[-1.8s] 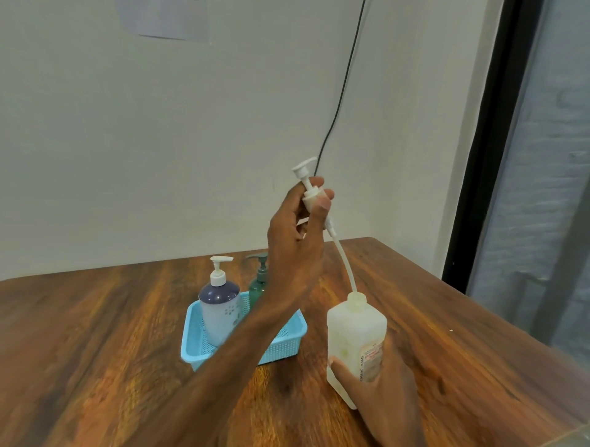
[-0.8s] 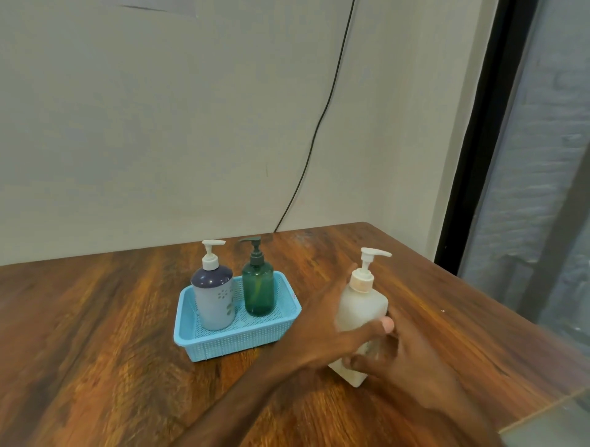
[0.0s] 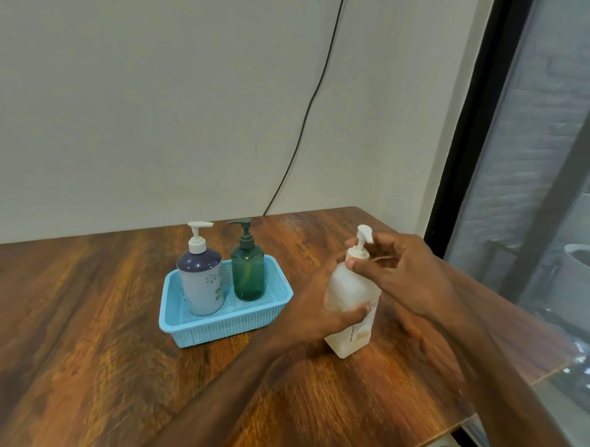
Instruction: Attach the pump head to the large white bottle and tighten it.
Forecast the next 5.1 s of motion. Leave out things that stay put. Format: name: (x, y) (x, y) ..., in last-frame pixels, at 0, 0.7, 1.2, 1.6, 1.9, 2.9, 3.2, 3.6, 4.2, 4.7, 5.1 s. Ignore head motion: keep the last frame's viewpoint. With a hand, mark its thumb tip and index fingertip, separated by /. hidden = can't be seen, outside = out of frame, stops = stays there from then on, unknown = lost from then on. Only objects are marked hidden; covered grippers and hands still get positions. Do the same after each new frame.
white pump head: (360, 246) (359, 244) (364, 234) (361, 244) (361, 243) (356, 241) (355, 240) (355, 242) (357, 239) stops
right hand: (349, 260)/(349, 247) (344, 263)/(357, 246) (355, 255)/(355, 235) (346, 266)/(358, 250) (359, 261)/(360, 236) (352, 257)/(364, 237) (353, 254)/(359, 236) (355, 257)/(358, 240) (355, 254)/(362, 237) (343, 258)/(368, 238) (350, 255)/(362, 242)

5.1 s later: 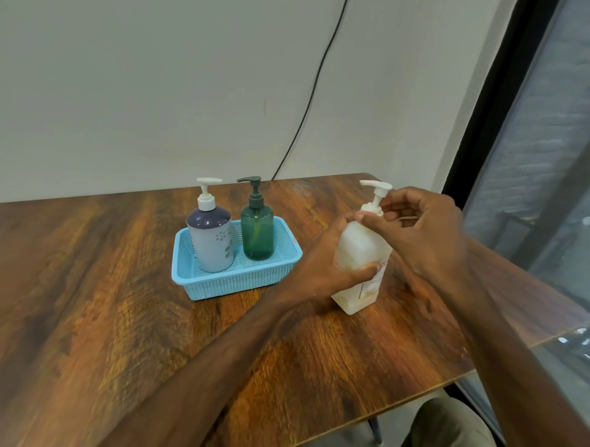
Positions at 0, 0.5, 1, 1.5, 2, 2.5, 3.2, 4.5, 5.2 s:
left hand: (375, 264)/(361, 216) (378, 264)/(360, 212) (375, 265)/(361, 217) (378, 265)/(360, 214) (378, 265)/(361, 212) (376, 265)/(361, 219) (379, 264)/(361, 212) (375, 268)/(357, 228) (387, 266)/(355, 222)
right hand: (363, 211)/(376, 199) (360, 211)/(374, 195) (359, 214)/(373, 202) (362, 212)/(376, 187) (362, 211)/(369, 188) (348, 223)/(367, 203) (363, 221)/(365, 201) (372, 227)/(363, 212) (386, 281)/(386, 240)

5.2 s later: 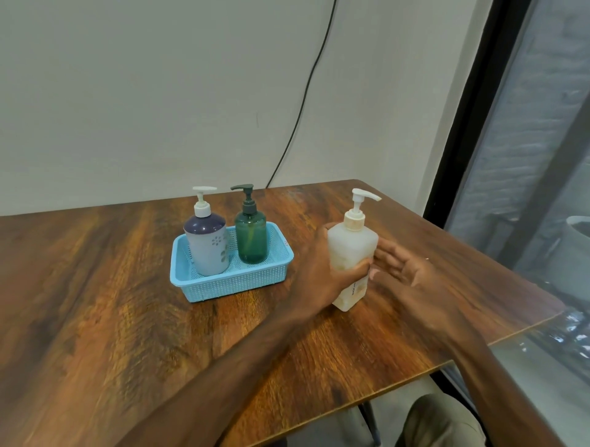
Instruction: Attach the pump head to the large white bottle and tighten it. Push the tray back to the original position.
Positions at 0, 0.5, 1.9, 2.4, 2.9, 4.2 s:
large white bottle: (350, 263) (348, 258) (349, 257) (349, 257) (349, 257) (354, 232)
light blue plastic tray: (231, 265) (231, 265) (226, 240) (228, 218) stops
left hand: (372, 264)/(341, 224) (376, 266)/(322, 216) (202, 261)/(195, 253) (208, 234)/(199, 224) (212, 228)/(201, 210) (334, 254)/(334, 242)
right hand: (371, 278)/(370, 240) (351, 281)/(380, 231) (251, 252)/(259, 244) (251, 224)/(259, 216) (248, 230)/(258, 204) (342, 247)/(371, 227)

